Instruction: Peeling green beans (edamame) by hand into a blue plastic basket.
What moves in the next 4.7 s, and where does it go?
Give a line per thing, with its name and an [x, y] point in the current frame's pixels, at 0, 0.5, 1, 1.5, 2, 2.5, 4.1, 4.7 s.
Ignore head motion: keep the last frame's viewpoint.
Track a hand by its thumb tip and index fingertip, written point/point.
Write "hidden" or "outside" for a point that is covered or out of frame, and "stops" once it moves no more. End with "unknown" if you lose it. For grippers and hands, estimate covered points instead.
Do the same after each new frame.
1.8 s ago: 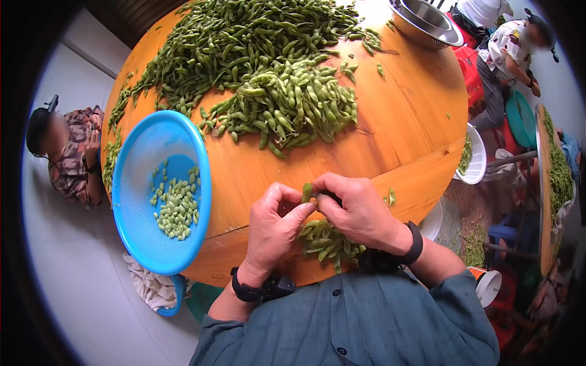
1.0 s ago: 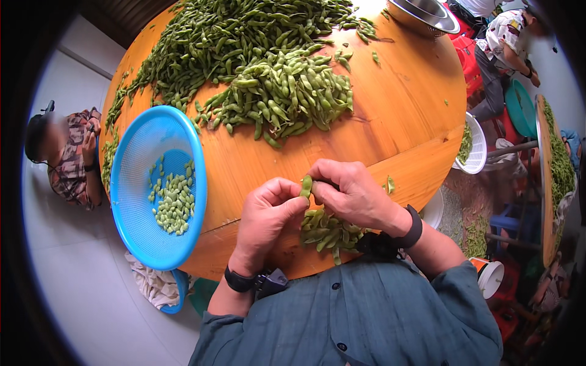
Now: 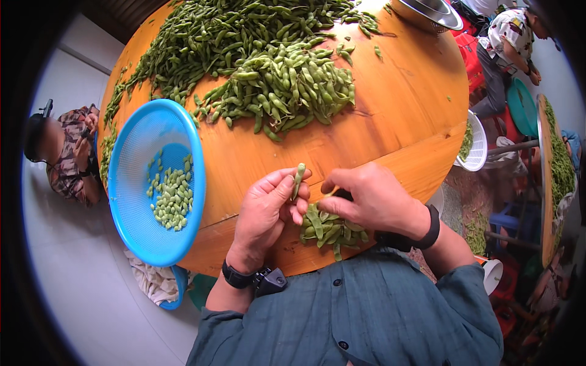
small dark knife: [341, 193] [329, 181] [334, 176] [338, 170] [343, 182] [349, 189] [329, 172] [333, 172]
green edamame pod: [298, 181] [306, 186] [311, 176] [319, 175] [318, 178] [322, 177] [323, 205] [323, 205]
left hand: [288, 174]/[304, 171] [300, 170]/[315, 174] [304, 167]/[322, 186] [312, 181]/[319, 181] [319, 193]/[312, 183] [315, 194]/[312, 187] [306, 178]/[304, 176] [301, 180]/[308, 180]
right hand: [325, 199]/[333, 192] [311, 185]/[313, 178] [316, 179]/[324, 178] [320, 174]/[322, 173] [318, 173]/[317, 172] [323, 170]/[323, 166] [325, 172]/[321, 164] [323, 177]/[316, 173]

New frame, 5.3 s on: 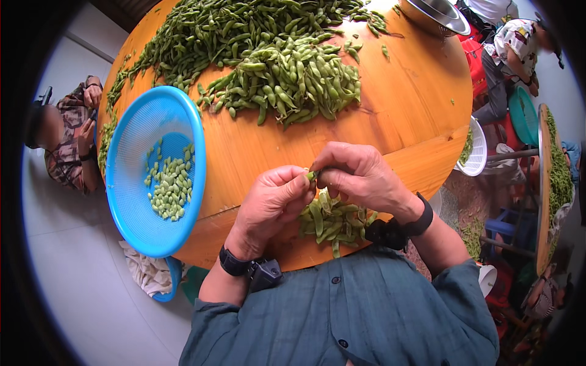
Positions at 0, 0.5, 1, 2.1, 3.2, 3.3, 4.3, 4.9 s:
small dark knife: [335, 169] [336, 173] [337, 177] [353, 180] hidden hidden [343, 172] hidden
green edamame pod: [311, 176] [307, 171] [305, 179] [325, 197] hidden hidden hidden hidden
green edamame pod: hidden hidden hidden hidden [293, 139] [296, 149] [318, 171] [313, 179]
left hand: [302, 174]/[311, 181] [295, 161]/[309, 177] [291, 149]/[304, 165] [312, 250]/[312, 239] [277, 157]/[283, 160] [282, 158]/[286, 158] [315, 182]/[313, 183] [314, 190]/[308, 186]
right hand: [323, 178]/[317, 176] [322, 171]/[316, 171] [320, 175]/[321, 173] [341, 182]/[341, 178] [310, 136]/[312, 133] [313, 144]/[315, 140] [330, 171]/[327, 165] [322, 175]/[317, 171]

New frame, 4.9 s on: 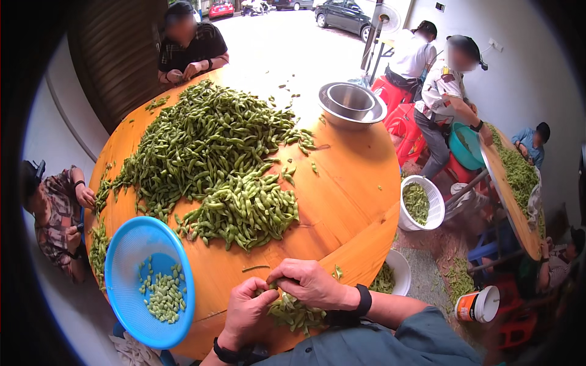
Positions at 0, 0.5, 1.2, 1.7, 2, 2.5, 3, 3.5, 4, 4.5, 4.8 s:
green edamame pod: [273, 285] [275, 286] [250, 278] [277, 287] [279, 288] [281, 288] [280, 284] stops
left hand: [276, 293]/[272, 291] [280, 290]/[280, 290] [246, 272]/[259, 274] [267, 282]/[277, 290] [270, 281]/[285, 291] [284, 289]/[279, 286] [280, 286]/[275, 284] [268, 282]/[271, 279] [283, 291]/[274, 285] [274, 287]/[274, 284] [272, 285]/[277, 282]
right hand: [278, 282]/[274, 279] [282, 280]/[277, 280] [283, 301]/[285, 298] [279, 288]/[277, 281] [279, 285]/[279, 280] [280, 278]/[280, 277] [283, 277]/[282, 272] [283, 282]/[283, 280] stops

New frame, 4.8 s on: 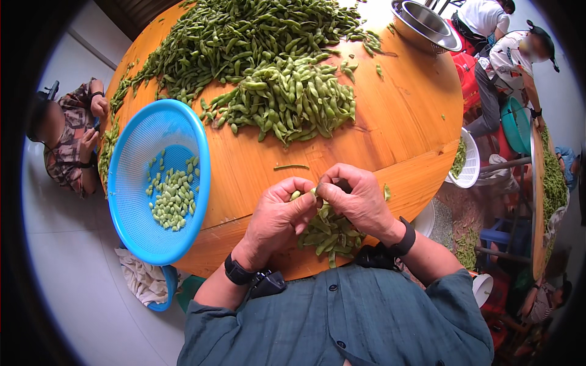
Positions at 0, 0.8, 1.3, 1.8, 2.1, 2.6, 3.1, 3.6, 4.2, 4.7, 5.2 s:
small dark knife: [342, 187] [339, 201] hidden hidden hidden hidden hidden hidden [328, 186] [328, 187] [330, 191]
handful of shelled beans: [296, 195] hidden hidden hidden hidden [249, 143] hidden hidden hidden hidden hidden
green edamame pod: hidden hidden hidden hidden hidden hidden hidden [281, 140] [310, 180] [312, 182] [312, 190]
left hand: [309, 192]/[314, 190] [308, 189]/[316, 197] [312, 185]/[320, 200] [272, 150]/[276, 150] [284, 120]/[278, 110] [260, 126]/[254, 123] [186, 168]/[178, 159] [276, 140]/[268, 138] [309, 190]/[303, 187] [309, 194]/[302, 192] [312, 199]/[305, 197]
right hand: [320, 186]/[321, 191] [318, 205]/[324, 193] [321, 197]/[334, 197] [314, 177]/[306, 161] [312, 211]/[313, 203] [334, 195]/[328, 189] [330, 198]/[322, 190] [330, 201]/[323, 194] [324, 188]/[314, 188] [321, 185]/[317, 179] [323, 189]/[322, 189]

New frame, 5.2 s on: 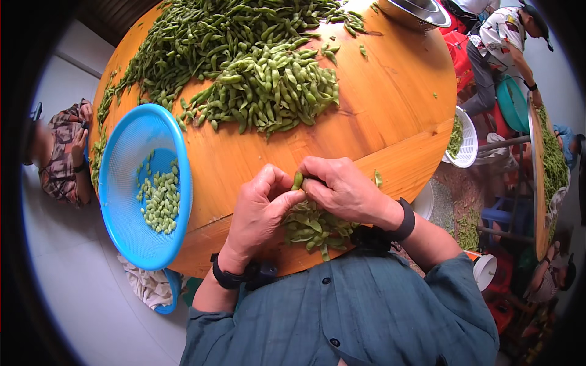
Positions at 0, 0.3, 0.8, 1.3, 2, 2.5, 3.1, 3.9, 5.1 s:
small dark knife: [317, 181] [318, 180] [320, 178] [324, 182] [329, 187] [326, 181] [316, 179] [319, 192] [322, 174]
green edamame pod: hidden hidden hidden hidden hidden hidden hidden [282, 127] [301, 168]
left hand: [298, 190]/[291, 189] [297, 191]/[289, 187] [291, 179]/[292, 181] [295, 181]/[294, 178] [278, 168]/[289, 166] [294, 176]/[294, 171] [294, 174]/[302, 167] [278, 136]/[277, 122] [299, 180]/[292, 176]
right hand: [309, 180]/[308, 179] [311, 184]/[306, 188] [311, 181]/[310, 184] [304, 180]/[310, 190] [310, 193]/[324, 186] [304, 187]/[307, 177] [307, 176]/[312, 175] [312, 199]/[311, 185] [313, 173]/[308, 169]

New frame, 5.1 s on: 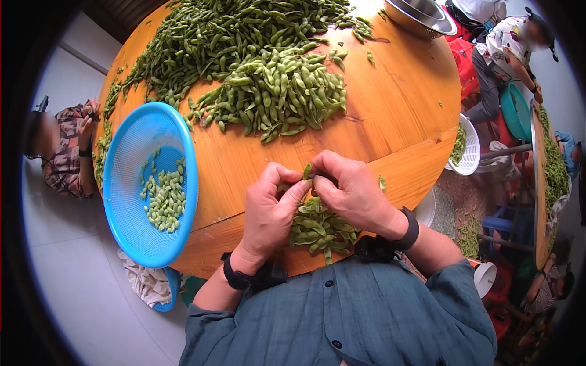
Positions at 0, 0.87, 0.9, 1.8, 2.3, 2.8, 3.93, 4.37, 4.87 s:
small dark knife: [327, 178] [325, 177] [325, 178] [329, 183] [331, 187] [331, 182] [334, 174] [326, 192] [334, 169]
green edamame pod: [307, 172] [308, 176] [307, 176] [310, 181] [305, 185] [307, 184] [311, 186] [308, 194] hidden
green edamame pod: hidden hidden hidden hidden hidden hidden [294, 132] [293, 131] [300, 156]
left hand: [305, 183]/[297, 179] [303, 185]/[299, 178] [303, 184]/[299, 178] [304, 185]/[303, 188] [294, 173]/[303, 186] [298, 172]/[300, 184] [303, 186]/[307, 178] [290, 139]/[285, 133] [289, 156]/[296, 162]
right hand: [318, 177]/[313, 173] [319, 180]/[318, 179] [319, 180]/[318, 179] [322, 190]/[318, 191] [309, 193]/[316, 184] [310, 188]/[314, 178] [319, 180]/[318, 174] [318, 200]/[313, 189] [327, 170]/[321, 164]

